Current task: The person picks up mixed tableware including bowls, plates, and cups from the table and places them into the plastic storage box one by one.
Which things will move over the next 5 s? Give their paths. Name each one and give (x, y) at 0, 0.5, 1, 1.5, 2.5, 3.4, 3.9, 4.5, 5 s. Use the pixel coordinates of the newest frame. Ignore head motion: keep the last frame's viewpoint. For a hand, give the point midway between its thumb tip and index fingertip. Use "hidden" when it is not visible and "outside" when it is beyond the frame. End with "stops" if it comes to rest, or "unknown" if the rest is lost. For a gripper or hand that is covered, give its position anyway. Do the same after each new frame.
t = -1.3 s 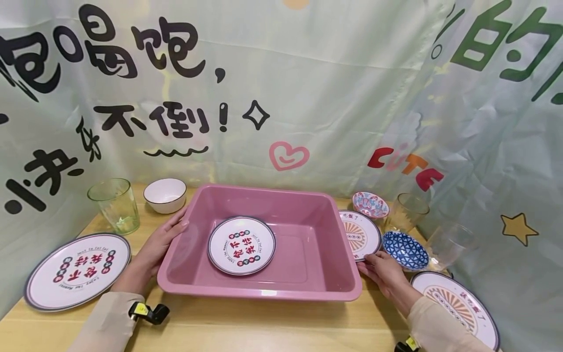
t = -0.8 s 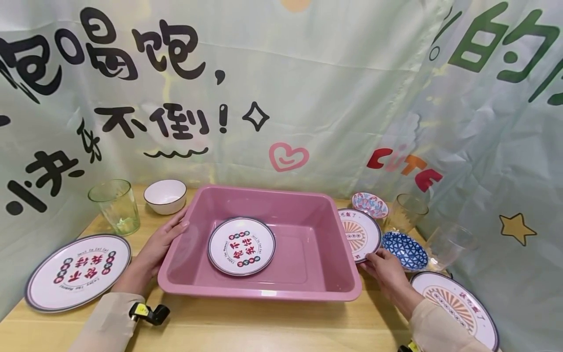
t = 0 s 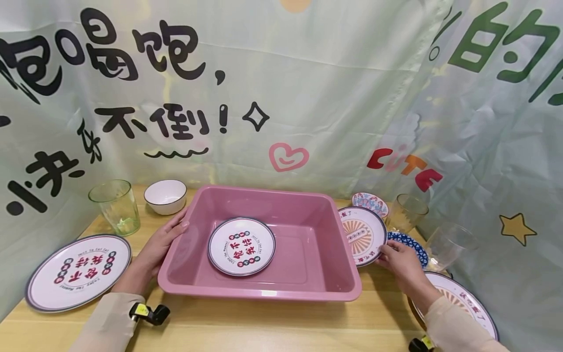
white plate with orange sunburst: (358, 236) (362, 233) (370, 228) (379, 219) (381, 203) (355, 193) (333, 190) (304, 189) (283, 190)
left hand: (190, 215) (190, 215) (191, 215) (191, 214) (191, 214) (195, 205) (229, 194) (251, 177) (250, 172)
right hand: (386, 247) (393, 242) (404, 236) (413, 227) (421, 210) (398, 201) (374, 190) (343, 185) (322, 186)

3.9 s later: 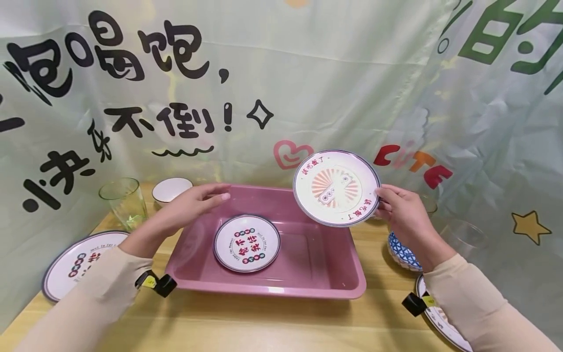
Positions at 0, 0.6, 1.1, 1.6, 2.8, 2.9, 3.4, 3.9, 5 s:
white plate with orange sunburst: (337, 188) (307, 186) (287, 187) (271, 190) (257, 212) (257, 213) (253, 219) (248, 227) (247, 236)
left hand: (233, 192) (255, 175) (254, 170) (244, 172) (232, 192) (231, 194) (228, 203) (224, 212) (226, 221)
right hand: (379, 188) (347, 183) (326, 184) (307, 184) (289, 203) (288, 205) (284, 210) (280, 222) (278, 228)

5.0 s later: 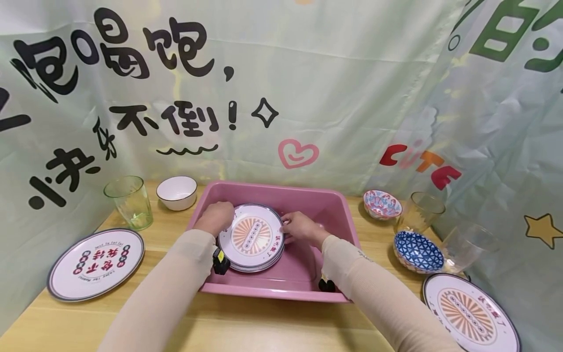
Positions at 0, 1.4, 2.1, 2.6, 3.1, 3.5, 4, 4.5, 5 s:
left hand: (230, 220) (231, 223) (234, 220) (236, 217) (237, 211) (228, 206) (214, 208) (199, 210) (195, 211)
right hand: (283, 228) (282, 233) (283, 233) (293, 219) (309, 210) (327, 208) (357, 215) (384, 234) (405, 248)

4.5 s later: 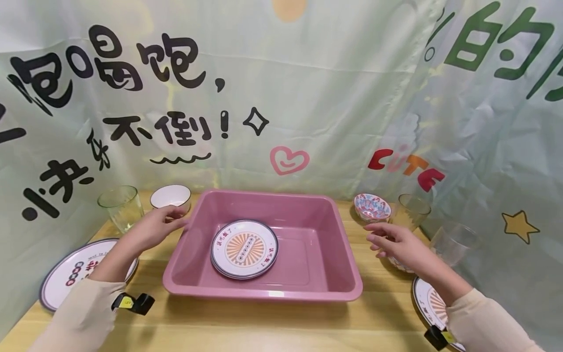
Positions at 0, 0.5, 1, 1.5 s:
right hand: (372, 234) (392, 247) (419, 259) (439, 271)

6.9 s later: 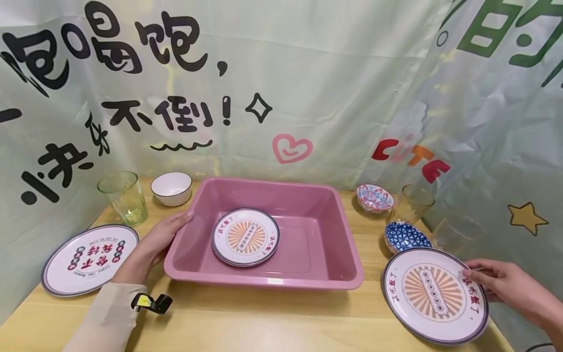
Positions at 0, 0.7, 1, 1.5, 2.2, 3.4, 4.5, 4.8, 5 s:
white plate with orange sunburst: (435, 294) (431, 267) (427, 254) (417, 234) (387, 216) (323, 205) (282, 197) (273, 196) (266, 195)
left hand: (197, 214) (197, 214) (197, 213) (197, 208) (195, 208) (223, 187) (247, 178) (247, 175) (244, 172)
right hand: (467, 272) (468, 248) (466, 238) (458, 218) (429, 200) (361, 189) (318, 183) (308, 183) (301, 183)

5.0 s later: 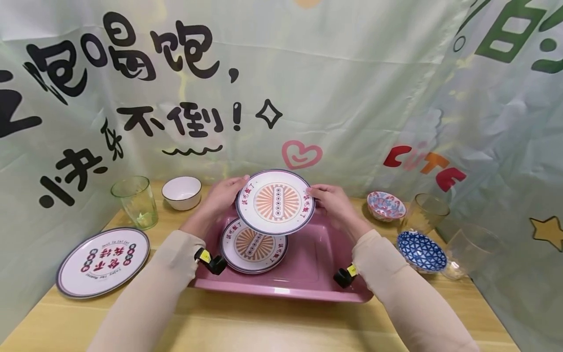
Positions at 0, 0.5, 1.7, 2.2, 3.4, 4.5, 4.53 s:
white plate with orange sunburst: (275, 201) (267, 204) (259, 220) (257, 225) (256, 236) stops
left hand: (253, 178) (243, 181) (238, 198) (237, 202) (232, 219) stops
right hand: (311, 189) (299, 192) (290, 209) (288, 216) (287, 230) stops

